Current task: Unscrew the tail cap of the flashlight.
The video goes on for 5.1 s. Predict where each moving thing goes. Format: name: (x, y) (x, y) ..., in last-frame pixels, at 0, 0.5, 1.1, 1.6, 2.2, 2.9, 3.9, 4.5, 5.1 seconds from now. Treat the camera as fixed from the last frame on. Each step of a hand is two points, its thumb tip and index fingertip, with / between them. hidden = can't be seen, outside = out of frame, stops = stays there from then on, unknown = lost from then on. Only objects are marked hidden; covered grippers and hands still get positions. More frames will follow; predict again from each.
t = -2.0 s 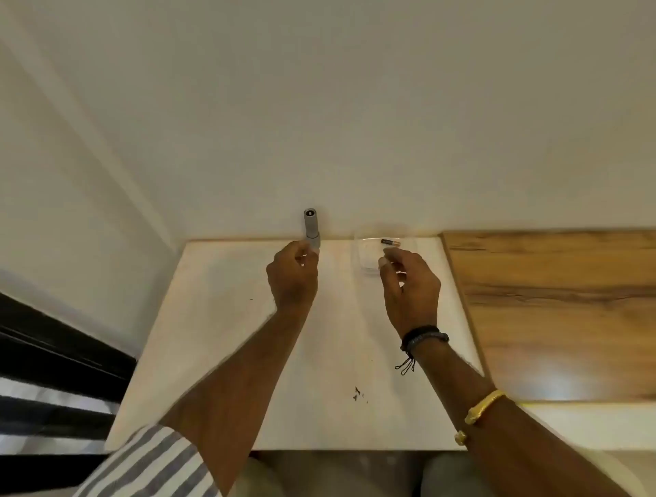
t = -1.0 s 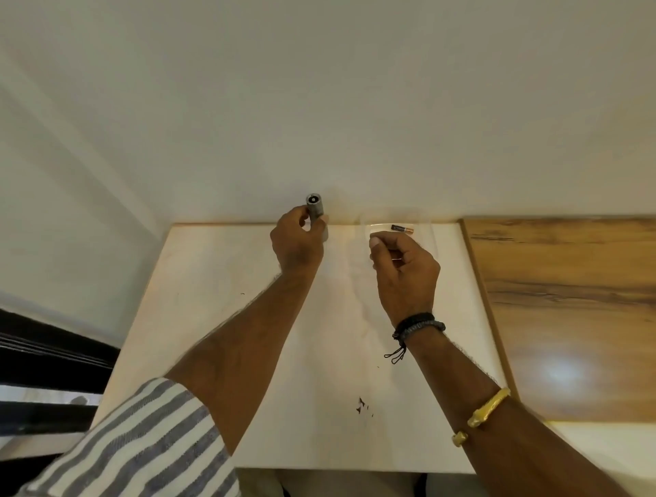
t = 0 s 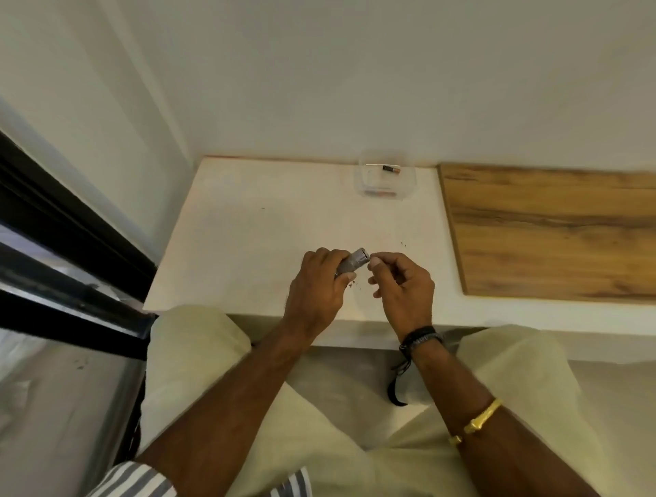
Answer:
grey flashlight body: (348, 264) (349, 283) (348, 283) (347, 283) (352, 287) (349, 287) (350, 289) (349, 290) (346, 283)
flashlight tail cap: (363, 255) (366, 280) (366, 281) (366, 280) (369, 285) (366, 287) (367, 288) (367, 290) (378, 277)
left hand: (351, 271)/(345, 255) (353, 290)/(348, 275) (353, 289)/(350, 289) (347, 287)/(347, 282) (350, 291)/(350, 280) (347, 291)/(350, 280) (348, 293)/(349, 282) (347, 294)/(350, 283) (344, 287)/(345, 279)
right hand: (377, 259)/(372, 258) (370, 264)/(369, 281) (368, 267)/(369, 273) (364, 285)/(365, 269) (370, 284)/(369, 272) (369, 272)/(369, 286) (368, 273)/(369, 281) (368, 277)/(367, 283) (377, 279)/(375, 262)

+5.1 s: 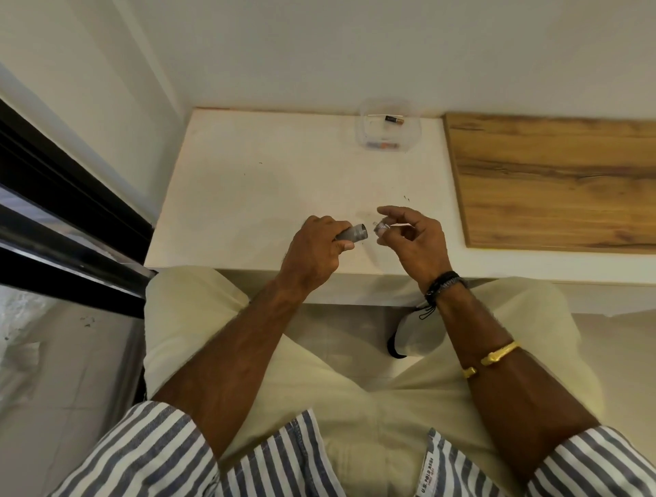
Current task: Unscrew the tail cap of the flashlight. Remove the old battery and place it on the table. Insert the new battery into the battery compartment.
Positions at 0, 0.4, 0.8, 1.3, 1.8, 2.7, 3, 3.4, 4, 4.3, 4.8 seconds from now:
grey flashlight body: (350, 235) (345, 228) (340, 230) (343, 227) (352, 228) (315, 200) stops
flashlight tail cap: (382, 227) (399, 217) (398, 207) stops
black battery holder: hidden hidden hidden hidden hidden (373, 219) (373, 217) (371, 216) (360, 224) (358, 236) (356, 240)
left hand: (347, 239)/(348, 232) (346, 233)/(345, 222) (341, 236)/(341, 225) (340, 234)/(341, 220) (345, 224)/(359, 210) (317, 202)/(312, 188) (318, 202)/(313, 188) (320, 215)/(308, 191) (352, 225)/(347, 209) (355, 234)/(352, 218) (355, 243)/(356, 227)
right hand: (381, 230)/(379, 213) (399, 216)/(401, 211) (397, 208)/(402, 209) (393, 213)/(394, 213) (370, 230)/(363, 227) (382, 227)/(384, 220) (382, 226)/(384, 219) (380, 225)/(383, 218) (372, 232)/(372, 224) (367, 236)/(366, 232) (366, 242)/(364, 238)

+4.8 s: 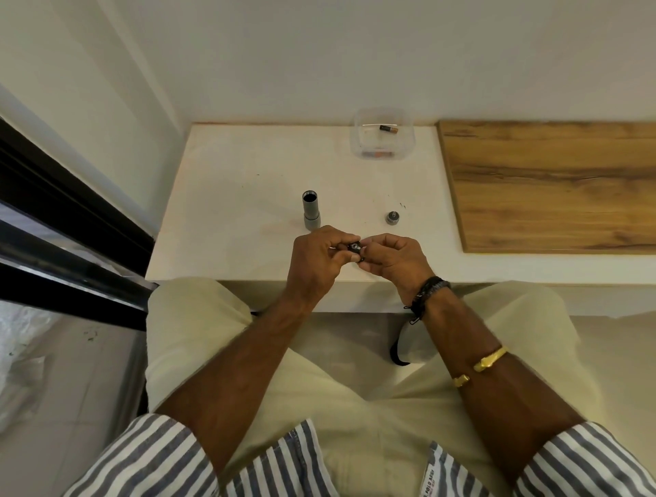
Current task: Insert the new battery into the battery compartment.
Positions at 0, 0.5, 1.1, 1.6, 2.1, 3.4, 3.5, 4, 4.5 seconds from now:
black battery holder: (353, 248) (352, 244) (351, 240) (344, 236) (343, 246) (346, 245) (345, 247) (344, 253) (342, 252)
orange battery: hidden hidden hidden (378, 229) (403, 213) (398, 217) stops
left hand: (351, 251)/(352, 235) (352, 246)/(352, 232) (354, 241)/(350, 229) (335, 232)/(337, 225) (340, 237)/(342, 229) (341, 236)/(344, 230) (342, 238)/(344, 232) (343, 243)/(345, 239) (339, 242)/(341, 239)
right hand: (362, 250)/(360, 246) (363, 245)/(362, 243) (362, 237)/(361, 236) (388, 228)/(381, 225) (410, 218)/(412, 214) (358, 247)/(355, 237) (357, 249)/(355, 238) (355, 256)/(350, 239) (357, 253)/(347, 250)

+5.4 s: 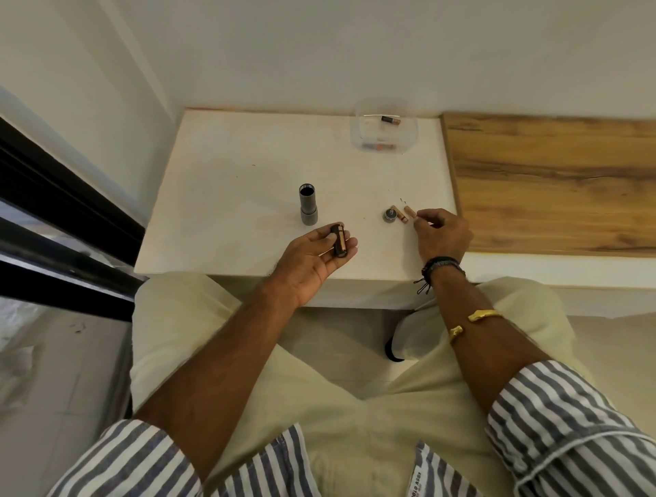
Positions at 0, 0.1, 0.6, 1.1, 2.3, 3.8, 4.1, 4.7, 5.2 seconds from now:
black battery holder: (339, 240) (341, 239) (341, 241) (348, 246) (356, 249) (347, 237) (349, 235) (357, 225) (360, 222)
orange battery: (341, 239) (342, 239) (342, 241) (350, 248) (362, 256) (419, 215) (415, 216) stops
left hand: (336, 241)/(344, 231) (337, 240)/(345, 228) (334, 238)/(342, 226) (342, 245)/(347, 229) (348, 245)/(354, 230) (339, 237)/(343, 228) (341, 234)/(344, 224) (350, 223)/(353, 214) (352, 219)/(355, 211)
right hand: (417, 216)/(418, 211) (415, 217)/(415, 213) (402, 215)/(401, 210) (357, 243)/(356, 241) (365, 247)/(362, 241) (422, 221)/(425, 218) (420, 224)/(421, 219) (396, 148)/(393, 142) (390, 124)/(390, 122)

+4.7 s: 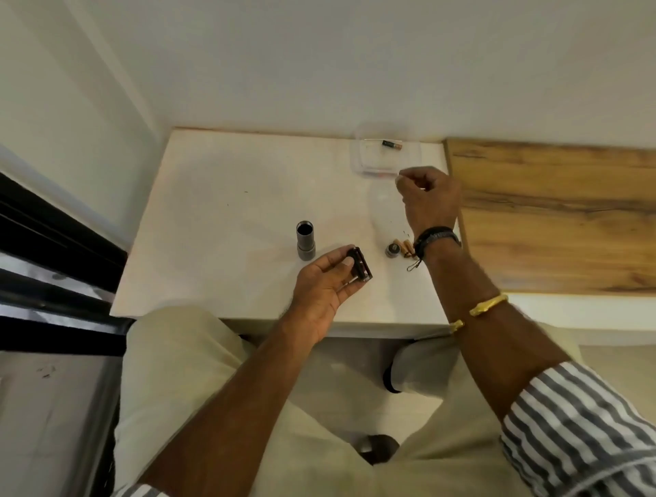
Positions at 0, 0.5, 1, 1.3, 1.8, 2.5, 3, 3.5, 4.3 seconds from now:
black battery holder: (360, 264) (362, 261) (365, 261) (363, 259) (356, 275) (363, 293) (364, 295) (358, 269) (355, 265)
black and copper battery: (392, 144) (392, 144) (382, 154) (382, 167) stops
silver and orange battery: (387, 172) (387, 162) (386, 151) (385, 144) (380, 259) (372, 288) (369, 293) (359, 271) hidden
left hand: (351, 263)/(355, 252) (354, 258)/(358, 248) (355, 260)/(358, 248) (354, 257)/(357, 246) (348, 273)/(352, 262) (357, 285)/(359, 275) (359, 287)/(360, 277) (354, 262)/(355, 256) (345, 258)/(352, 255)
right hand: (402, 181)/(399, 176) (393, 151)/(392, 149) (388, 158)/(388, 153) (387, 151)/(381, 141) (383, 264)/(385, 258) (374, 287)/(378, 272) (374, 288)/(373, 274) (368, 273)/(363, 264) (392, 154)/(391, 151)

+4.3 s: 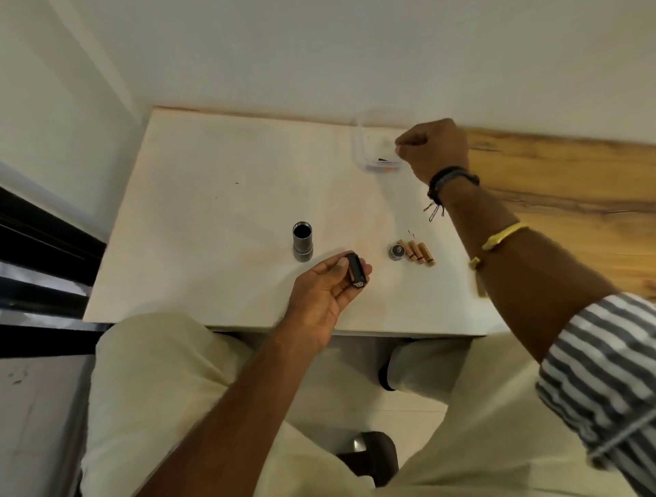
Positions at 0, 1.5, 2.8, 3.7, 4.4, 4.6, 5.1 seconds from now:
black battery holder: (356, 270) (357, 289) (360, 306) (354, 283) (349, 265) stops
black and copper battery: (386, 160) (380, 264) (364, 304) (359, 281) hidden hidden hidden
silver and orange battery: (380, 168) (380, 168) (380, 168) (380, 168) (380, 168) (380, 168) (386, 139)
left hand: (345, 263)/(352, 258) (350, 285)/(358, 273) (354, 302)/(359, 288) (357, 280)/(358, 270) (343, 263)/(349, 255) stops
right hand: (399, 146)/(397, 142) (382, 287)/(375, 252) (375, 298)/(370, 291) (386, 262)/(388, 257) (385, 155)/(384, 147) (387, 155)/(375, 152) (395, 146)/(382, 130)

